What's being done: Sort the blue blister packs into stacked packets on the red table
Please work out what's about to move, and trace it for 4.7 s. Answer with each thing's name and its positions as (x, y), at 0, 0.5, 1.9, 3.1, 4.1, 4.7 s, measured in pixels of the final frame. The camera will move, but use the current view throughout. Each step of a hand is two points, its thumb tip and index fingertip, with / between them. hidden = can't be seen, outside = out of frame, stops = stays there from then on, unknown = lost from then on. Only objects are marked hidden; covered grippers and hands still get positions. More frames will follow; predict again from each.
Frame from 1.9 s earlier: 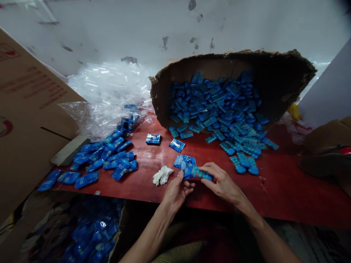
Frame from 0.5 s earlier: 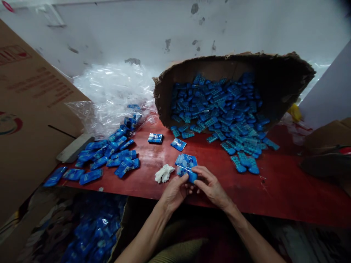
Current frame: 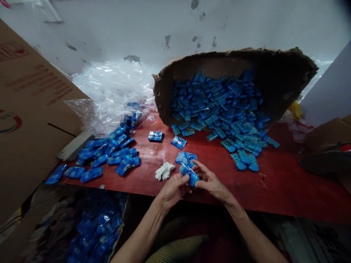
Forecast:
blue printed packet sleeve: (189, 174) (189, 175) (189, 176) (102, 167) stops
blue printed packet sleeve: hidden hidden hidden (185, 160) (186, 166) (180, 169)
left hand: (190, 175)/(195, 170) (190, 175)/(196, 174) (196, 180)/(199, 173) (165, 167)/(167, 163) (186, 164)/(187, 168) (181, 166)/(180, 169)
right hand: (195, 184)/(193, 160) (195, 185)/(192, 160) (195, 187)/(192, 166) (190, 161)/(189, 159) (190, 161)/(189, 165) (191, 157)/(189, 162)

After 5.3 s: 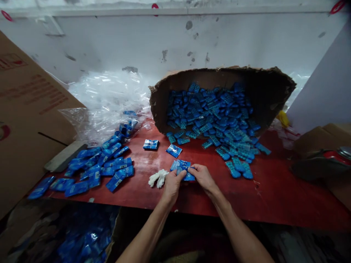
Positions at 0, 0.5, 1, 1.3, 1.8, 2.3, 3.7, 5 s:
blue printed packet sleeve: (186, 174) (188, 177) (183, 176) (183, 176) (183, 176) (184, 177) (183, 181) (188, 184)
blue blister pack: hidden hidden (223, 165) (222, 167) (202, 178) (201, 177) (197, 184) hidden
left hand: (187, 171)/(186, 172) (188, 174)/(187, 178) (181, 175)/(182, 180) (180, 175)/(182, 181) (179, 174)/(182, 179) (181, 175)/(183, 181) (181, 175)/(184, 178) (188, 185)/(193, 179)
right hand: (188, 167)/(187, 173) (212, 166)/(213, 165) (223, 167)/(222, 161) (221, 165)/(221, 159) (203, 175)/(199, 169) (202, 180)/(197, 172) (202, 187)/(196, 181) (194, 202)/(189, 172)

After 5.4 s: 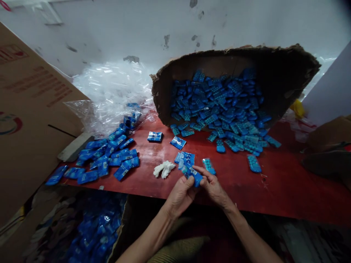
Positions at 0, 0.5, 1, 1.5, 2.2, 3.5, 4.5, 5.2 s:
left hand: (194, 177)/(200, 176) (195, 178)/(202, 175) (190, 173)/(197, 175) (193, 171)/(199, 171) (190, 173)/(200, 176) (185, 176)/(186, 175) (188, 179)/(191, 176) (190, 181)/(190, 177)
right hand: (201, 181)/(192, 168) (202, 186)/(194, 166) (194, 183)/(191, 167) (194, 179)/(192, 164) (195, 179)/(192, 168) (195, 182)/(191, 173) (196, 181)/(193, 176) (197, 181)/(195, 178)

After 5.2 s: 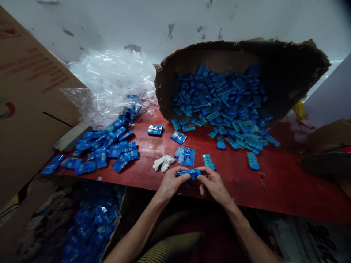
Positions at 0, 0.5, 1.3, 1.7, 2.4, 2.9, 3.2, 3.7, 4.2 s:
right hand: (198, 175)/(195, 173) (198, 172)/(192, 173) (196, 178)/(191, 172) (196, 181)/(193, 176) (192, 185)/(198, 161) (192, 188)/(195, 162) (194, 187)/(197, 163) (195, 184)/(197, 164) (196, 173)/(196, 180)

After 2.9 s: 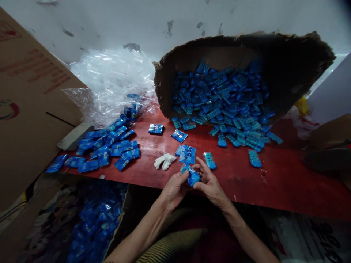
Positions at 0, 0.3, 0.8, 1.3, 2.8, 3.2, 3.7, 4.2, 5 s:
blue printed packet sleeve: (190, 175) (191, 173) (190, 173) (189, 176) (142, 153) stops
blue blister pack: (210, 161) (210, 161) (210, 161) (210, 161) (210, 161) (210, 161) (213, 153) (206, 162) (201, 171)
blue printed packet sleeve: hidden hidden (187, 154) (187, 154) (183, 159) (186, 162) (184, 163) (185, 163) (190, 167)
left hand: (189, 171)/(198, 167) (190, 172)/(197, 170) (189, 172)/(192, 170) (188, 172)/(188, 173) (185, 159)/(185, 162) (187, 160)/(188, 164) (180, 160)/(180, 166) (181, 161)/(182, 166) (186, 161)/(186, 166)
right hand: (193, 185)/(196, 159) (195, 184)/(198, 161) (196, 181)/(198, 162) (197, 170)/(197, 177) (189, 159)/(188, 152) (189, 159)/(188, 163) (208, 156)/(212, 151) (202, 169)/(200, 157) (197, 176)/(195, 164)

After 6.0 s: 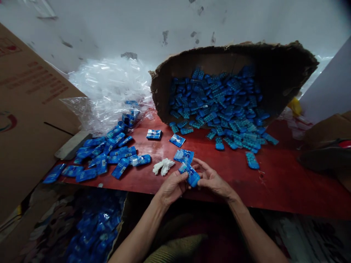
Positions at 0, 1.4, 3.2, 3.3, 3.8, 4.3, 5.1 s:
blue printed packet sleeve: (189, 174) (191, 180) (117, 171) (118, 180) stops
blue blister pack: hidden (173, 127) (173, 127) (171, 124) (196, 136) (203, 145) (203, 145)
left hand: (190, 173)/(195, 168) (193, 180)/(197, 171) (126, 161)/(118, 158) (154, 168)/(151, 161) (175, 154)/(175, 147) unknown
right hand: (198, 184)/(193, 160) (201, 190)/(195, 164) (184, 135)/(182, 129) (172, 129)/(170, 122) (197, 138)/(193, 132) (173, 165)/(172, 150) (186, 161)/(183, 156)

